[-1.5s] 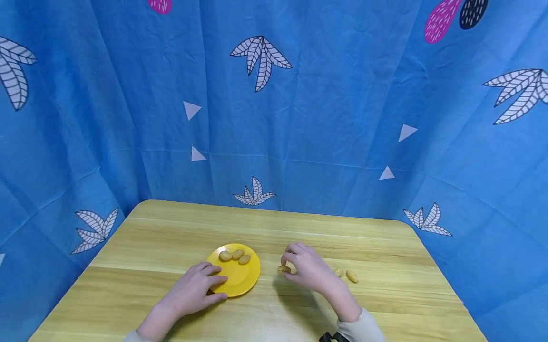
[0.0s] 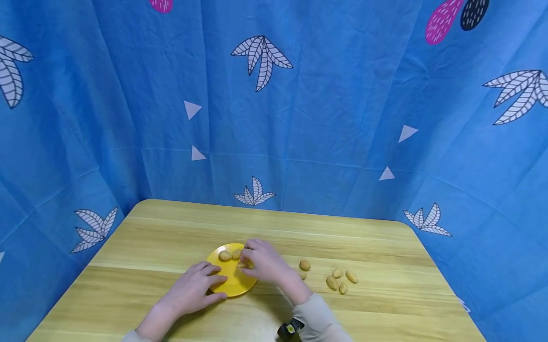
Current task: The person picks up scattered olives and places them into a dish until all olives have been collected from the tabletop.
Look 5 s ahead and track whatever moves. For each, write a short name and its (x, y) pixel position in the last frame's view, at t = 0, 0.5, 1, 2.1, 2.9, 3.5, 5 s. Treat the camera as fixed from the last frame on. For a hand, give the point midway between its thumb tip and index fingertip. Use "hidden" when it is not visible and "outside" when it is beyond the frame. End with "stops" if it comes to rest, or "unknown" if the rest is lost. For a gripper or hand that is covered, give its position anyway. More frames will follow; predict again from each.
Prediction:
yellow-brown olive: (243, 265) (235, 263) stops
yellow-brown olive: (302, 276) (302, 276) (302, 276) hidden hidden (297, 276) (292, 269)
right hand: (244, 265) (237, 262) (236, 261) (251, 255) (289, 260) (300, 270) (294, 269)

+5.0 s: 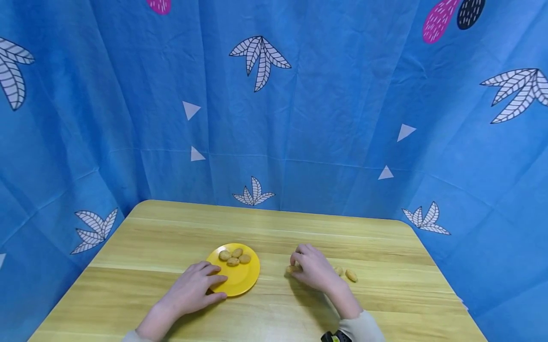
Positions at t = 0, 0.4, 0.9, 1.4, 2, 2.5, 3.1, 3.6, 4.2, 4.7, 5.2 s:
yellow-brown olive: (292, 269) (283, 263) (266, 258) (243, 258) (228, 260) (222, 260) stops
right hand: (294, 269) (285, 264) (268, 258) (246, 260) (227, 261) (224, 260) (224, 261) (224, 262) (233, 256) (248, 252) (272, 250)

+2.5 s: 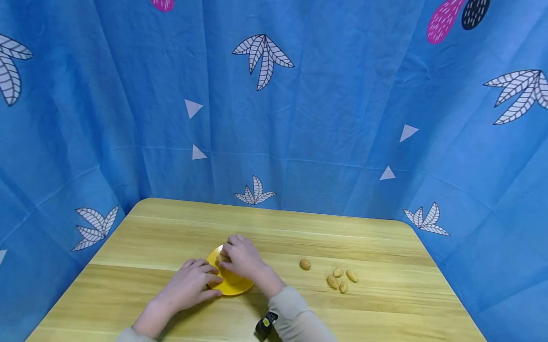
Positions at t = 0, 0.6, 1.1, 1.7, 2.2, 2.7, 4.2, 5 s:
right hand: (225, 258) (225, 260) (224, 260) (234, 254) (249, 251) (272, 249) (306, 260) (306, 264)

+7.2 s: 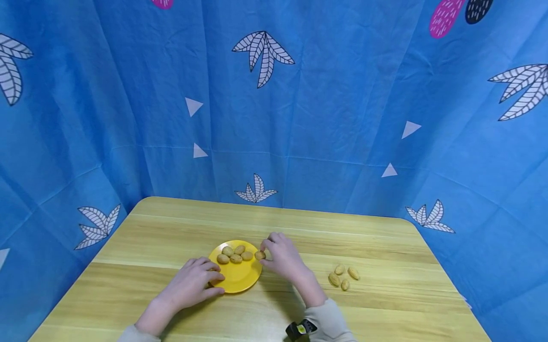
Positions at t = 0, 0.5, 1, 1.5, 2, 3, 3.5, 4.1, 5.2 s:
yellow-brown olive: (260, 256) (253, 260) (249, 263) stops
right hand: (264, 256) (256, 261) (251, 264) (250, 264) (248, 261) (261, 257) (281, 256) (306, 260) (331, 270)

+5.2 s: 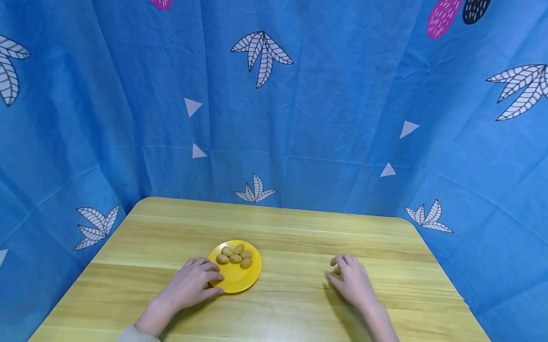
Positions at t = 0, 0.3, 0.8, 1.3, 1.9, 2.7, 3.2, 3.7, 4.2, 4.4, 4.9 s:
yellow-brown olive: (333, 278) (333, 278) (333, 279) (332, 277) (323, 276) (299, 261) (285, 259) (270, 258) (257, 259) (252, 261) (240, 265)
right hand: (330, 269) (333, 275) (334, 280) (333, 278) (325, 275) (302, 261) (287, 259) (272, 258) (259, 259) (254, 261) (244, 264)

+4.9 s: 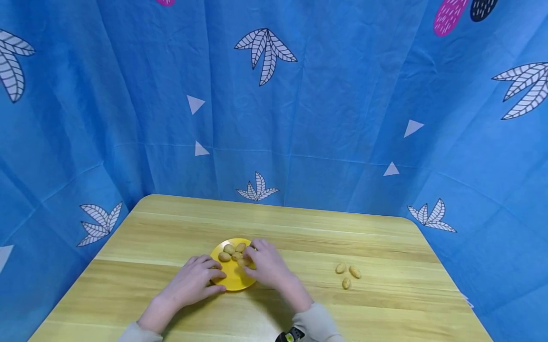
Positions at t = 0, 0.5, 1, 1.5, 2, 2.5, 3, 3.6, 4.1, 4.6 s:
right hand: (247, 262) (241, 262) (239, 263) (240, 263) (241, 262) (246, 260) (258, 258) (281, 258) (300, 260) (317, 264)

